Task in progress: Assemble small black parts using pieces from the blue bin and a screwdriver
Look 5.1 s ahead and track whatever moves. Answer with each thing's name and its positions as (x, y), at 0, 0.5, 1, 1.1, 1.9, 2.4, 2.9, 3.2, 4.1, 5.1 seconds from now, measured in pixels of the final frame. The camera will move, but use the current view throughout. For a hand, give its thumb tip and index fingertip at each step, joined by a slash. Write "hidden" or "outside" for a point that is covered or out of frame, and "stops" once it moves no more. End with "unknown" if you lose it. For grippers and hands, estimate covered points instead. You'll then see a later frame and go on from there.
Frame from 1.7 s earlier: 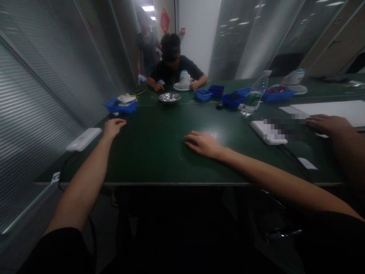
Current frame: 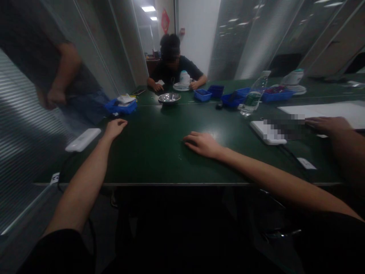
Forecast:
small black part: (126, 123) (127, 126) (148, 128) (160, 133) (179, 143) (180, 144) stops
left hand: (126, 124)/(127, 124) (128, 126)/(127, 124) (149, 130)/(150, 128) (159, 135)/(161, 132) (178, 145)/(182, 143) (179, 147)/(184, 142) (179, 148)/(184, 141) (179, 149)/(185, 136) stops

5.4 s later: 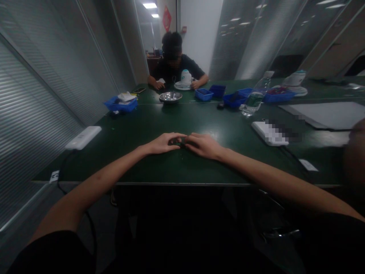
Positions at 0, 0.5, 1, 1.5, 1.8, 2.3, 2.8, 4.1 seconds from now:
small black part: (182, 145) (182, 146) (182, 146) (182, 146) (181, 145) (181, 146) (180, 146) (159, 132)
left hand: (179, 149)/(186, 137) (179, 149)/(187, 137) (179, 149)/(186, 138) (179, 149)/(186, 137) (179, 148)/(186, 138) (179, 149)/(185, 141) (178, 147)/(184, 142) (157, 133)/(160, 130)

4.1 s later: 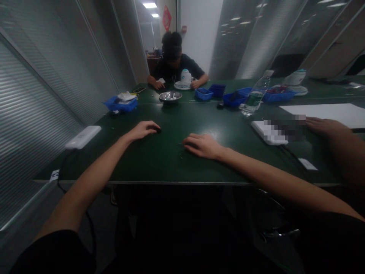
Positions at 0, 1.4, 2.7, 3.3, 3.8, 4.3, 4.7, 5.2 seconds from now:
small black part: (159, 131) (126, 122) stops
left hand: (156, 132)/(159, 129) (122, 120)/(121, 118) (125, 121)/(124, 118) (127, 123)/(126, 121) (125, 123)/(126, 121) unknown

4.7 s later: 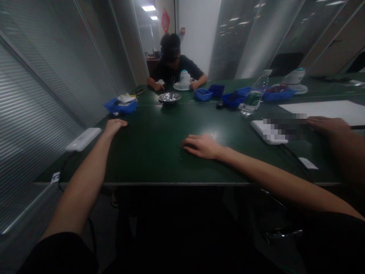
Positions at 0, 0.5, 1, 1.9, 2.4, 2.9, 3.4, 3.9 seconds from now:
small black part: (127, 125) (128, 124) (127, 124) (173, 141) (174, 142) (175, 142) stops
left hand: (127, 125)/(126, 123) (130, 126)/(128, 123) (128, 125)/(128, 124) (171, 141)/(174, 139) (172, 142)/(176, 140) (173, 143)/(176, 141) stops

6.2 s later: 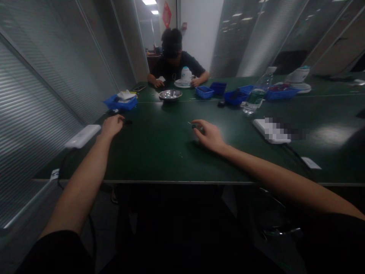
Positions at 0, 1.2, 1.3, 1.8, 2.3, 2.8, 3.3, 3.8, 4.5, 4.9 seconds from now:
small black part: (128, 122) (129, 122) (129, 122) (129, 122) (130, 122) (130, 122) (130, 122) (131, 122) (175, 140) (175, 141)
small screwdriver: (196, 126) (193, 133) (193, 133) (193, 133) (185, 143) (186, 146) (184, 146) (182, 144) (186, 139) (186, 139)
left hand: (123, 123)/(125, 120) (129, 123)/(129, 120) (128, 122)/(128, 120) (129, 123)/(128, 120) (130, 123)/(129, 121) (130, 123)/(129, 121) (130, 122)/(130, 122) (131, 123)/(130, 121) (173, 141)/(176, 138) (174, 142)/(176, 139)
right hand: (195, 129)/(193, 123) (193, 137)/(189, 130) (193, 137)/(189, 130) (193, 137)/(189, 131) (191, 150)/(178, 149) (194, 153)/(182, 157) (189, 157)/(178, 155) (188, 151)/(177, 150) (189, 144)/(184, 139) (189, 144)/(183, 138)

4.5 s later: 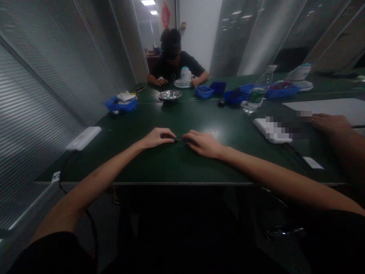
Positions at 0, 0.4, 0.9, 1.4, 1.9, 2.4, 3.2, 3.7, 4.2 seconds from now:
small black part: (175, 141) (175, 142) (177, 143) (173, 137) (130, 123) (126, 122) stops
left hand: (173, 142)/(176, 139) (174, 142)/(176, 140) (176, 145)/(180, 127) (171, 138)/(174, 135) (131, 124)/(131, 121) (119, 126)/(122, 123) (118, 123)/(119, 123) (125, 121)/(124, 119) (125, 122)/(124, 120)

